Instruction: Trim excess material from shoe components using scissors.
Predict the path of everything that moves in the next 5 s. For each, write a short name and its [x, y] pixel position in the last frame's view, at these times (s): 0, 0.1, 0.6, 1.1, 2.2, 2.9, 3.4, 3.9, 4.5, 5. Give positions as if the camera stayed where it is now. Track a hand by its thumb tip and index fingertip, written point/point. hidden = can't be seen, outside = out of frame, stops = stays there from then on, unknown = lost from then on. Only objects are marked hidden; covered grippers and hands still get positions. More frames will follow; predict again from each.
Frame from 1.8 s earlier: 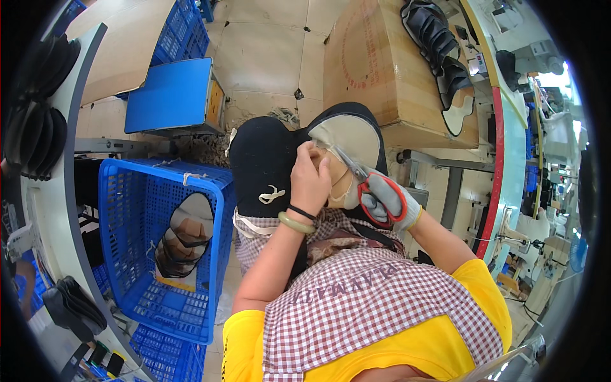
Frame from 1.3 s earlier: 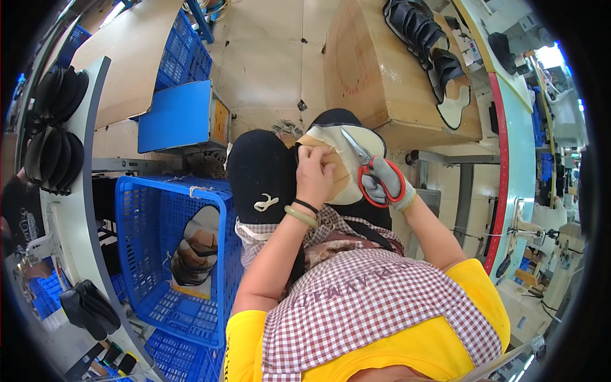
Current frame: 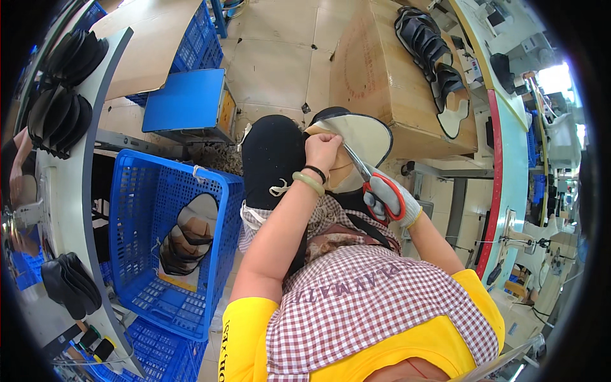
black shoe upper with cream and tan lining: [351, 148] [351, 148] [353, 145] [354, 143] [351, 152] [352, 148] [360, 150] [353, 148] [349, 156] [345, 158]
left hand: [340, 135]/[338, 138] [340, 134]/[339, 138] [337, 135]/[338, 138] [341, 137]/[341, 140] [339, 143]/[337, 145] [339, 147]/[338, 152] [350, 152]/[347, 151] [340, 149]/[337, 148] [332, 164]/[330, 162] [329, 171]/[329, 171]
right hand: [373, 182]/[362, 168] [370, 178]/[359, 170] [366, 176]/[358, 166] [367, 175]/[359, 164] [360, 181]/[354, 171] [360, 177]/[354, 166] [386, 173]/[373, 174] [372, 171]/[360, 163] [380, 169]/[370, 179] [369, 174]/[356, 178]

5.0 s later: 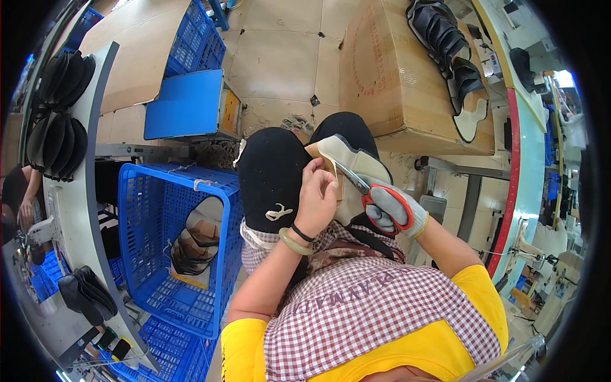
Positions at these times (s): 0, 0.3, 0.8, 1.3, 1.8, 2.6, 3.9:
red-handled scissors: [368, 191] [361, 188] [343, 184] [342, 177] [344, 185] [351, 202] [370, 215]
black shoe upper with cream and tan lining: [349, 170] [347, 169] [352, 169] [344, 168] [342, 169] [329, 162] [356, 181]
left hand: [333, 184]/[333, 184] [332, 187]/[331, 186] [331, 195]/[331, 196] [312, 153]/[297, 151] [304, 163]/[300, 169] [307, 190]/[305, 199] [353, 232]/[346, 236]
right hand: [374, 191]/[361, 192] [369, 185]/[354, 188] [351, 182]/[337, 178] [346, 179]/[337, 181] [354, 182]/[340, 192] [369, 199]/[339, 207] [390, 207]/[367, 225]

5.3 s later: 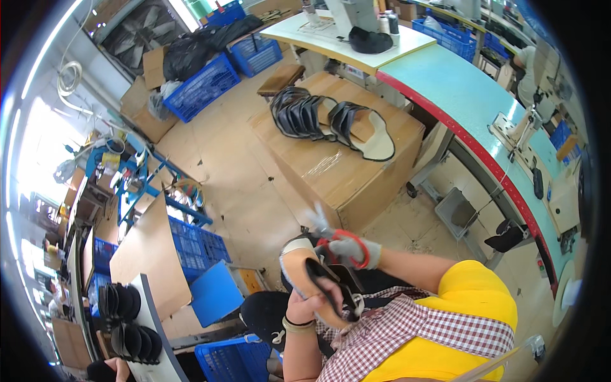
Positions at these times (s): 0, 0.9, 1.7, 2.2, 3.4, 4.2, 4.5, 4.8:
red-handled scissors: [336, 239] [399, 167] [381, 137] hidden [259, 285] [293, 221] [298, 205] [334, 245]
black shoe upper with cream and tan lining: [315, 277] [348, 185] [360, 139] [368, 139] stops
black shoe upper with cream and tan lining: [276, 363] [276, 363] [276, 363] [276, 363] [261, 312] [316, 255] [301, 268] [295, 271]
left hand: [317, 300]/[327, 285] [311, 190]/[297, 175] [229, 359]/[227, 357] [300, 377]/outside [248, 350]/[230, 346] [316, 293]/[307, 288] [305, 290]/[310, 290] [307, 289]/[305, 290]
right hand: [333, 247]/[315, 246] [380, 174]/[387, 149] [382, 133]/[382, 136] [409, 99]/[415, 104] [255, 300]/[240, 275] [290, 223]/[292, 215] [289, 209]/[291, 200] [331, 255]/[324, 238]

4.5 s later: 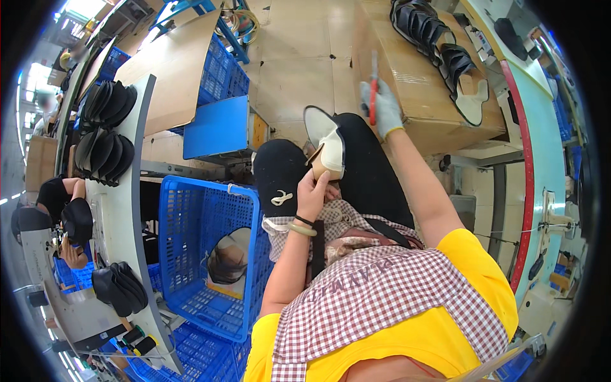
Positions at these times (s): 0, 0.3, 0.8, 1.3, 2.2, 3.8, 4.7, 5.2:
red-handled scissors: [373, 88] [387, 147] [376, 186] [365, 183] [373, 198] [378, 208] [378, 196] [374, 193]
black shoe upper with cream and tan lining: [326, 148] [317, 148] [309, 150] [311, 158] [323, 164] [348, 175] [359, 180] [365, 175]
left hand: [328, 172]/[331, 174] [330, 172]/[325, 172] [324, 172]/[323, 168] [327, 178]/[325, 175] [348, 191]/[349, 188] [331, 215]/[334, 211] [352, 191]/[350, 192] [356, 191]/[354, 192]
right hand: [364, 85]/[368, 80] [381, 155]/[379, 134] [393, 182]/[366, 180] [376, 178]/[354, 178] [384, 191]/[365, 192] [383, 205]/[374, 198] [386, 191]/[375, 191] [378, 188]/[373, 187]

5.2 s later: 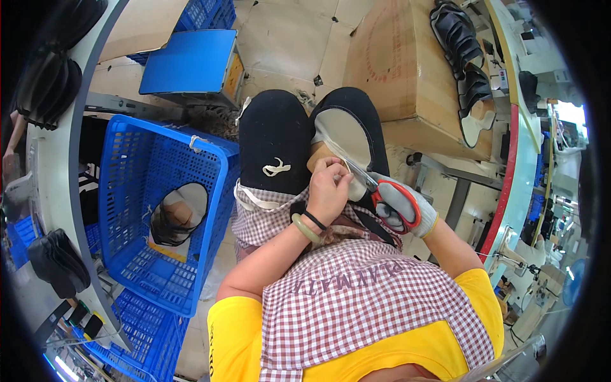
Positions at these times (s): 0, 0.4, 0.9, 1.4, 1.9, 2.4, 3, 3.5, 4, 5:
red-handled scissors: [374, 187] [371, 184] [360, 171] [370, 168] [388, 159] [382, 172] [380, 172] [383, 171] [391, 163] [361, 156]
black shoe upper with cream and tan lining: [340, 151] [341, 150] [337, 147] [352, 151] [356, 148] [351, 148] [354, 144] [358, 149] stops
left hand: [349, 176]/[346, 176] [351, 180]/[349, 180] [352, 193]/[353, 192] [338, 151]/[332, 144] [346, 143]/[344, 135] [349, 134]/[347, 136] [350, 132]/[349, 134] [346, 137]/[345, 141] [357, 151]/[355, 155] [344, 163]/[342, 166]
right hand: [384, 186]/[370, 178] [379, 180]/[378, 195] [367, 160]/[362, 176] [382, 165]/[365, 173] [402, 155]/[385, 173] [383, 180]/[370, 172] [388, 170]/[373, 172] [389, 169]/[377, 172] [396, 164]/[385, 165] [364, 158]/[355, 150]

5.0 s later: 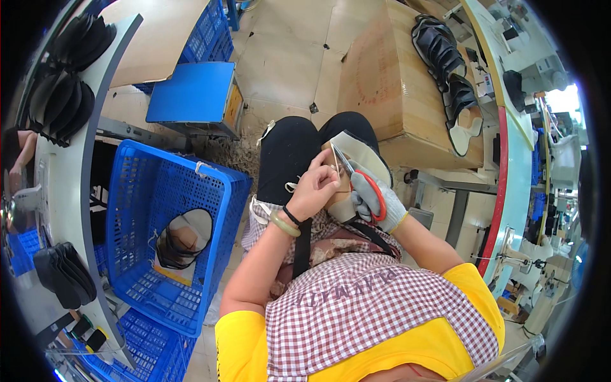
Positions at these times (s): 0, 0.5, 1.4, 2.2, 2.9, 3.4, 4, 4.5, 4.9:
red-handled scissors: [353, 175] [352, 171] [346, 182] [374, 203] [378, 205] [377, 205] [382, 201] [387, 202] [412, 182]
black shoe upper with cream and tan lining: [351, 172] [341, 169] [319, 140] [346, 149] [345, 150] [348, 152] [345, 170] [351, 171] [385, 190]
left hand: [338, 183]/[336, 185] [324, 148]/[321, 150] [310, 163]/[310, 166] [342, 183]/[342, 185] [339, 186]/[338, 186] [346, 190]/[345, 190] [352, 231]/[350, 231] [288, 157]/[286, 140] [367, 208]/[364, 203]
right hand: [356, 176]/[348, 170] [352, 173]/[345, 164] [362, 183]/[334, 171] [390, 205]/[360, 190] [392, 205]/[364, 201] [394, 204]/[368, 211] [397, 198]/[378, 214] [397, 202]/[381, 202] [404, 191]/[395, 174]

